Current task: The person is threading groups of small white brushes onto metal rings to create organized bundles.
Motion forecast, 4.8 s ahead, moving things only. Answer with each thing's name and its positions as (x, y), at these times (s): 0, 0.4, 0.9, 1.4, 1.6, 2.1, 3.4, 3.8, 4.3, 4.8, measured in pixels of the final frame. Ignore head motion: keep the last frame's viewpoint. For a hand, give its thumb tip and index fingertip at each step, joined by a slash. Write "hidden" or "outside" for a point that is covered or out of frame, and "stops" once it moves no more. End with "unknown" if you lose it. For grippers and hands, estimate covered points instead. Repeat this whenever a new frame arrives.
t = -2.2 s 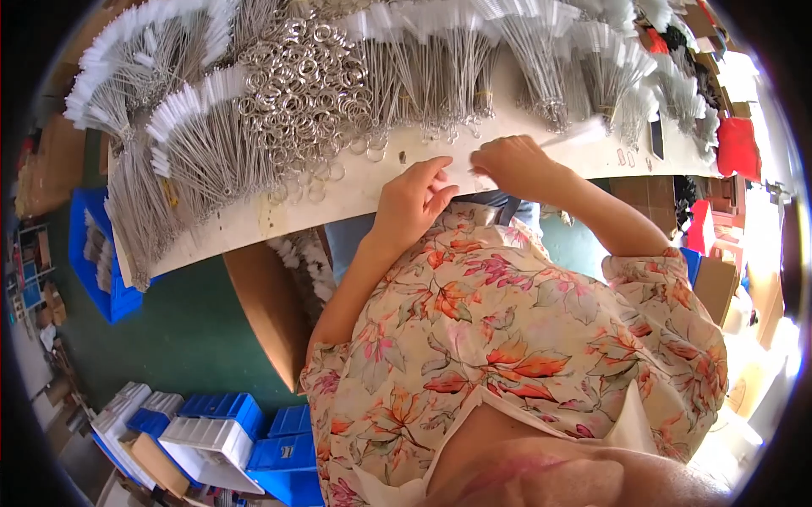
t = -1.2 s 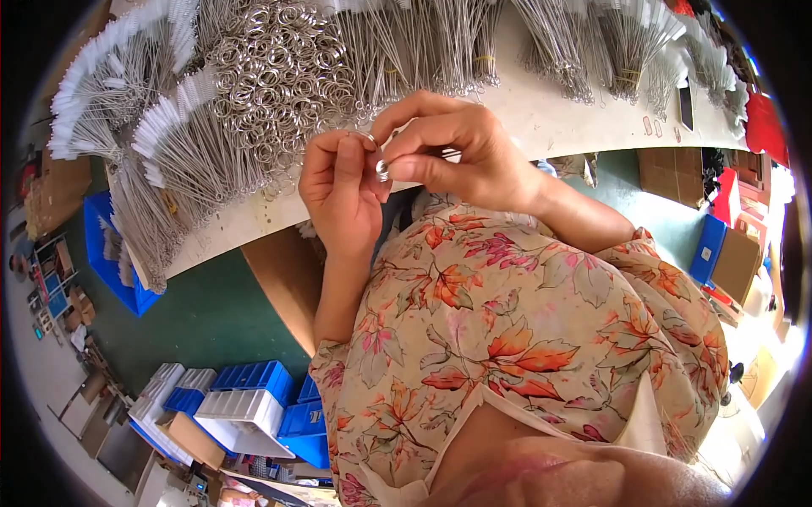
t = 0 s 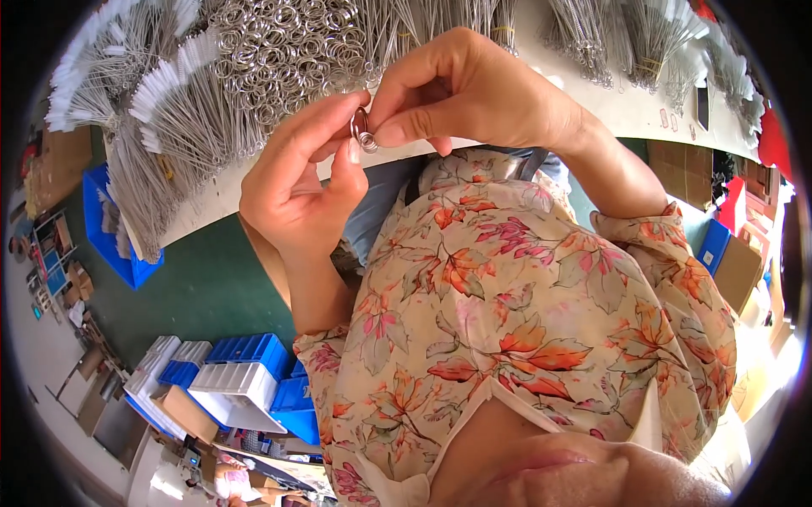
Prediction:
bunch of white wire brushes: (370, 139) (520, 90) (479, 103) (479, 103) (479, 103) (479, 103) (479, 103) (479, 103) (479, 103) (486, 98)
metal ring: (359, 124) (418, 133) (425, 133) (425, 133) (425, 133) (425, 133) hidden hidden hidden (416, 123)
bunch of white wire brushes: hidden hidden hidden outside outside outside outside (457, 139) (412, 113) (639, 115)
left hand: (351, 140)/(344, 98) (175, 132)/(175, 121) (136, 183)/(133, 190) (200, 89)/(192, 100) (195, 102)/(190, 113) (147, 81)/(146, 78) (474, 31)/(475, 8) (471, 77)/(477, 61) (460, 182)/(441, 30) (417, 135)/(391, 123)
right hand: (382, 139)/(379, 133) (440, 128)/(432, 122) outside outside outside outside outside (469, 7)/(433, 11) (423, 116)/(421, 125) (569, 116)/(565, 117)

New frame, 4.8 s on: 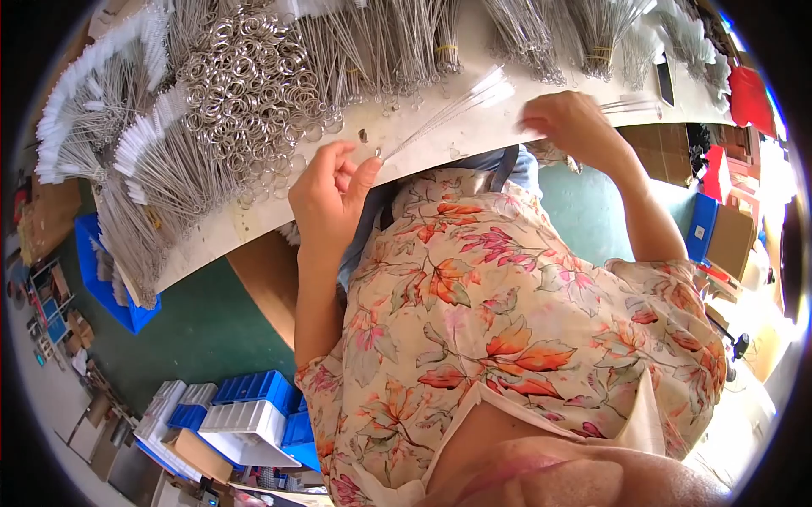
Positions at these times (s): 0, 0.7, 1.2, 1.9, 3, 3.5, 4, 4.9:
bunch of white wire brushes: (447, 115) (358, 164) (368, 173) (341, 156) (224, 260) (291, 250) hidden hidden
metal ring: (376, 156) (331, 169) (331, 137) (288, 124) (171, 285) hidden hidden hidden
bunch of white wire brushes: (606, 109) (380, 173) (345, 123) (319, 126) (224, 292) (291, 258) hidden hidden
left hand: (380, 166)/(353, 157) (325, 175)/(327, 145) (324, 154)/(300, 109) (266, 114)/(277, 103) (155, 251)/(163, 232) (318, 210)/(314, 210) (185, 302)/(185, 296) (40, 154)/(40, 160)
right hand: (533, 121)/(531, 123) (382, 171)/(376, 171) (361, 116)/(349, 129) (336, 120)/(329, 124) (309, 175)/(303, 167) (371, 166)/(375, 165) (351, 220)/(350, 215) outside

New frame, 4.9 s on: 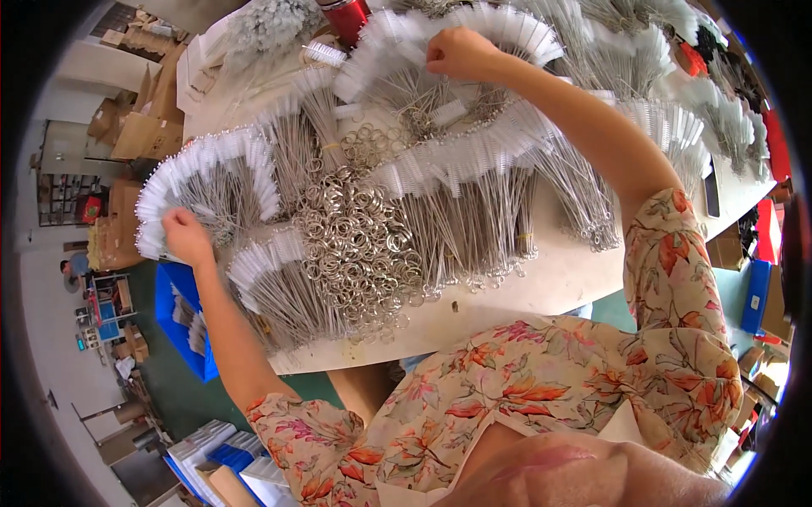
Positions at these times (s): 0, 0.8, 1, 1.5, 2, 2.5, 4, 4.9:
bunch of white wire brushes: (416, 53) (409, 25) outside (581, 6) (564, 13) (544, 22) (458, 255) (587, 268)
left hand: (180, 208)/(178, 210) (280, 145)/(274, 154) (275, 149)/(268, 156) (273, 159)/(269, 165) (235, 208)/(237, 195) (273, 320)/(280, 305) (452, 302)/(432, 290) (395, 229)/(398, 222)
right hand: (433, 63)/(436, 59) (434, 55)/(433, 49) (444, 7)/(448, 2) (588, 12)/(592, 16) (608, 3)/(611, 7) (544, 33)/(549, 28) (476, 256)/(463, 265) (515, 286)/(520, 281)

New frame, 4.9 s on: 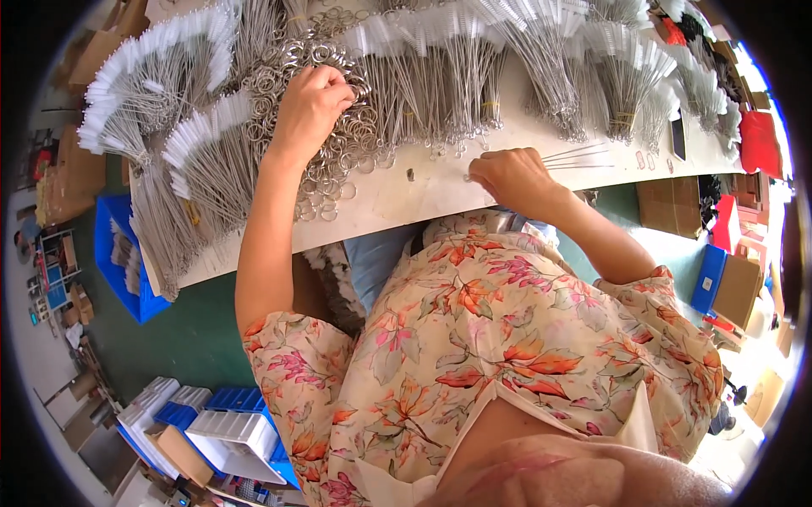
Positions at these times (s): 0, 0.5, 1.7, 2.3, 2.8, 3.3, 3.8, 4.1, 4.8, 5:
bunch of white wire brushes: (565, 160) (399, 143) (498, 117) (352, 160) (368, 177) (382, 173) (374, 187) (366, 181) (496, 163) (469, 169)
metal ring: hidden (304, 107) (357, 152) (346, 158) (358, 184) (368, 179) (365, 177) (354, 176) (410, 194) (415, 185)
left hand: (345, 102)/(351, 93) (299, 107)/(301, 104) (339, 151)/(339, 128) (341, 174)/(322, 138) (350, 193)/(333, 152) (356, 187)/(344, 155) (357, 184)/(349, 150) (351, 183)/(345, 150) (163, 206)/(158, 213) (162, 216)/(159, 223)
right hand: (481, 175)/(486, 172) (402, 136)/(400, 141) (389, 170)/(380, 165) (363, 158)/(345, 163) (385, 181)/(375, 186) (381, 162)/(376, 166) (389, 178)/(386, 187) (388, 188)/(383, 189) (426, 185)/(424, 180) (439, 122)/(438, 117)

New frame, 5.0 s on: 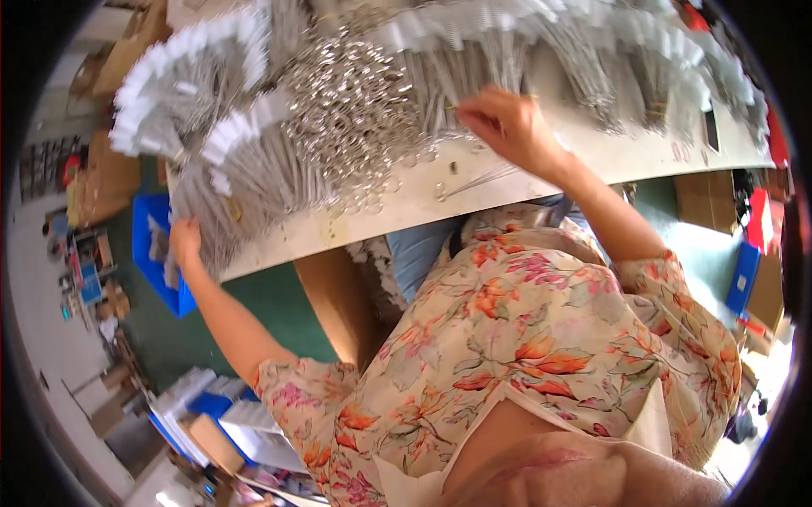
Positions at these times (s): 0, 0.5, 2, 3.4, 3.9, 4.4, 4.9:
bunch of white wire brushes: (492, 176) (492, 176) (492, 176) (492, 176) (492, 176) (516, 149) (436, 176)
metal ring: (441, 193) (441, 193) (441, 193) (441, 193) (441, 193) (414, 175) (422, 171)
bunch of white wire brushes: hidden (487, 13) (685, 72) (449, 157) (630, 158) (539, 156) (453, 185)
left hand: (194, 216)/(191, 223) (164, 190)/(163, 192) (246, 153)/(258, 144) (503, 203)/(478, 86) (457, 187)/(435, 173) (408, 176)/(402, 159) (412, 179)/(418, 154)
right hand: (469, 120)/(467, 114) (486, 36)/(483, 34) (684, 82)/(690, 86) (458, 154)/(456, 162) (558, 170)/(559, 174) (453, 190)/(450, 183) (459, 184)/(455, 193)

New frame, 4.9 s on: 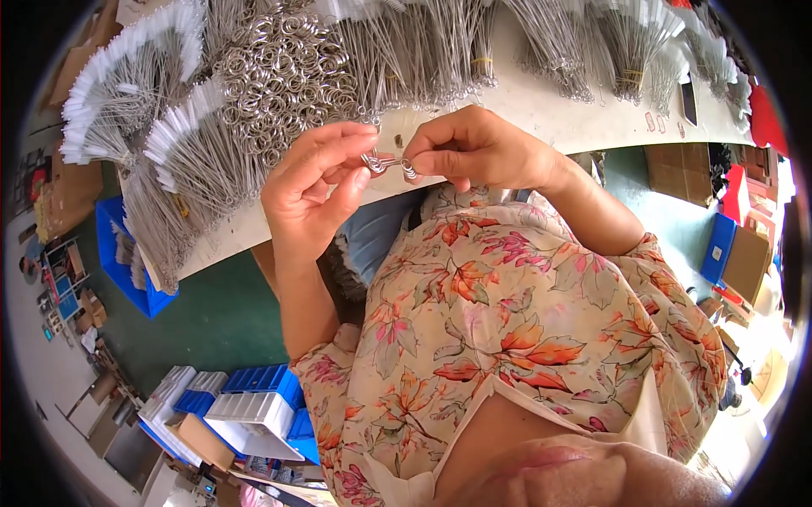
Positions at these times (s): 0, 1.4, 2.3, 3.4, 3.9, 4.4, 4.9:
bunch of white wire brushes: (391, 161) (391, 157) (315, 185) (313, 221) hidden hidden hidden
metal ring: (373, 161) (337, 125) (261, 146) hidden hidden hidden hidden
bunch of white wire brushes: (411, 170) (368, 133) (295, 179) (314, 227) hidden hidden hidden
left hand: (363, 167)/(368, 139) (332, 119)/(342, 107) (224, 148)/(246, 126) (344, 218)/(340, 215) (90, 171)/(94, 174) (83, 115)/(89, 120) (189, 23)/(181, 34)
right hand: (417, 168)/(414, 178) (392, 136)/(382, 136) (314, 162)/(306, 148) (400, 189)/(401, 185) (402, 235)/(395, 230) outside unknown

